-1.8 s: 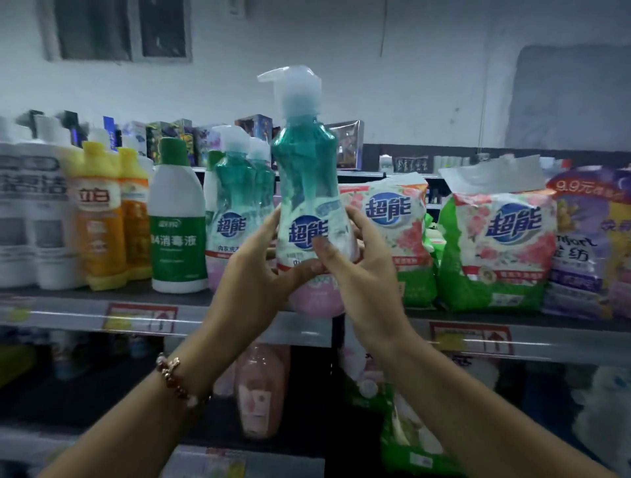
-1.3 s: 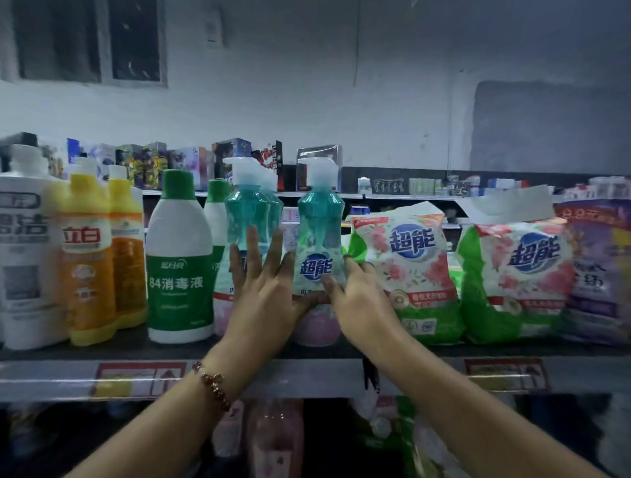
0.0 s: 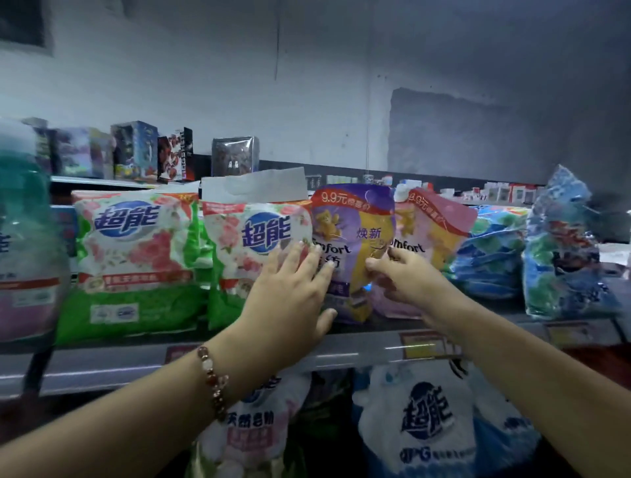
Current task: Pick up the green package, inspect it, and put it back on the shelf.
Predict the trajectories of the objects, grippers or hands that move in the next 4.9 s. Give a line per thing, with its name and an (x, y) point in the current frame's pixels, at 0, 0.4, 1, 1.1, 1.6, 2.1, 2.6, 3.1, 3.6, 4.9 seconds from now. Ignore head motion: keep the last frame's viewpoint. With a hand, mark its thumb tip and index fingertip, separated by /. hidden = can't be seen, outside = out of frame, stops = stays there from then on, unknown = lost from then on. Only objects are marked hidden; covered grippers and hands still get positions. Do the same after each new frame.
purple Comfort softener pouch: (352, 251) (362, 238) outside outside outside hidden hidden outside outside outside
left hand: (337, 306)/(331, 251) (361, 305)/(329, 248) outside outside unknown
right hand: (363, 261)/(364, 260) (378, 225)/(385, 239) outside outside outside unknown

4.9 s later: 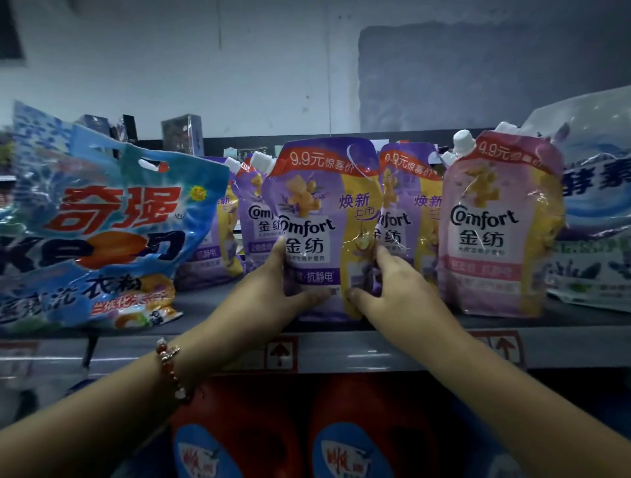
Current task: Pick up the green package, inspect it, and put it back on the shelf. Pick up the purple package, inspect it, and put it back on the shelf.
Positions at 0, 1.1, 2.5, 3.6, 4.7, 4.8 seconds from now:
purple Comfort softener pouch: (323, 229) (220, 228) stops
left hand: (334, 290)/(300, 241) outside outside outside outside outside
right hand: (347, 285)/(363, 245) outside outside outside outside outside

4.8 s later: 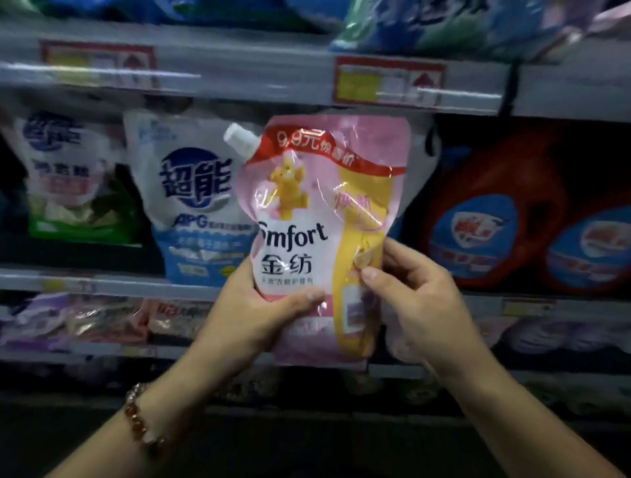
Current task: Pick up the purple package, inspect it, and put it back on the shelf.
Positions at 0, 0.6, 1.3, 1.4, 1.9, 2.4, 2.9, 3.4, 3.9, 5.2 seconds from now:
pink Comfort softener pouch: (323, 239) outside outside outside outside hidden hidden hidden hidden hidden
left hand: (320, 301)/(302, 263) outside outside outside (346, 61)/(291, 1) unknown
right hand: (359, 272)/(344, 253) outside outside outside (461, 41)/outside outside outside outside outside outside

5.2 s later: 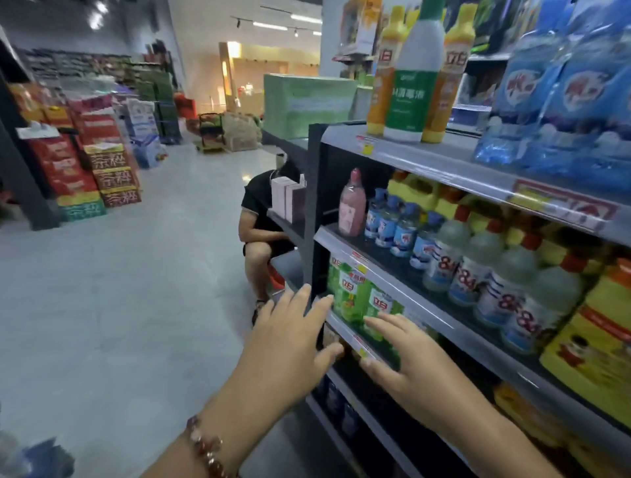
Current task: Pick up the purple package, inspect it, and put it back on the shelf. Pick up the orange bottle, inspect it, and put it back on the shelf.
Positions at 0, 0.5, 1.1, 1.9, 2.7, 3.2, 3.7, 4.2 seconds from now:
white and green disinfectant bottle: (416, 75) (416, 75) (416, 77) (339, 120) hidden hidden hidden hidden
left hand: (344, 336)/(335, 281) (327, 210)/(333, 172) (371, 125)/(382, 92) (349, 106)/(352, 121) unknown
right hand: (361, 353)/(364, 304) (352, 211)/(367, 179) (389, 95)/(428, 96) (315, 113)/(344, 105) unknown

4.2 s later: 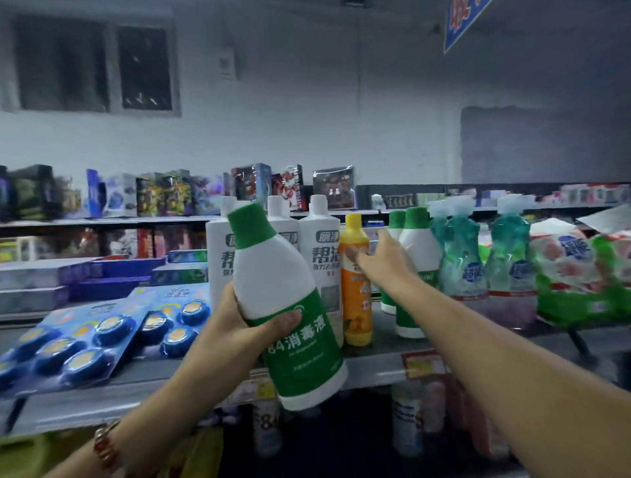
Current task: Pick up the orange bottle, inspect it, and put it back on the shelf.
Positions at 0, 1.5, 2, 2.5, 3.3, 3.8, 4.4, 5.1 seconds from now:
white and green disinfectant bottle: (286, 309) (377, 279) (369, 277) stops
orange dish soap bottle: (356, 281) (483, 330) (431, 419) outside hidden outside outside outside
left hand: (301, 320)/(277, 286) (386, 293)/(355, 238) (427, 372)/(414, 363) outside/(86, 477) unknown
right hand: (340, 242)/(365, 237) (474, 271)/(467, 267) (389, 339)/(391, 323) outside unknown

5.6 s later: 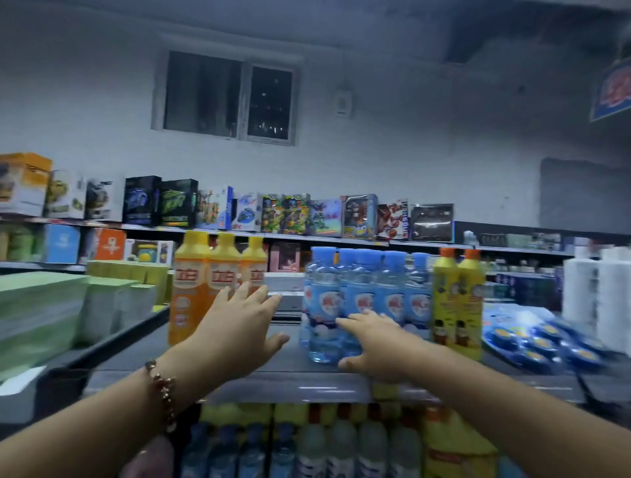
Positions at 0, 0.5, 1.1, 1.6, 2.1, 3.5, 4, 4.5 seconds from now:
left hand: (293, 329)/(284, 283) outside outside outside outside outside unknown
right hand: (334, 357)/(335, 311) outside outside outside outside unknown

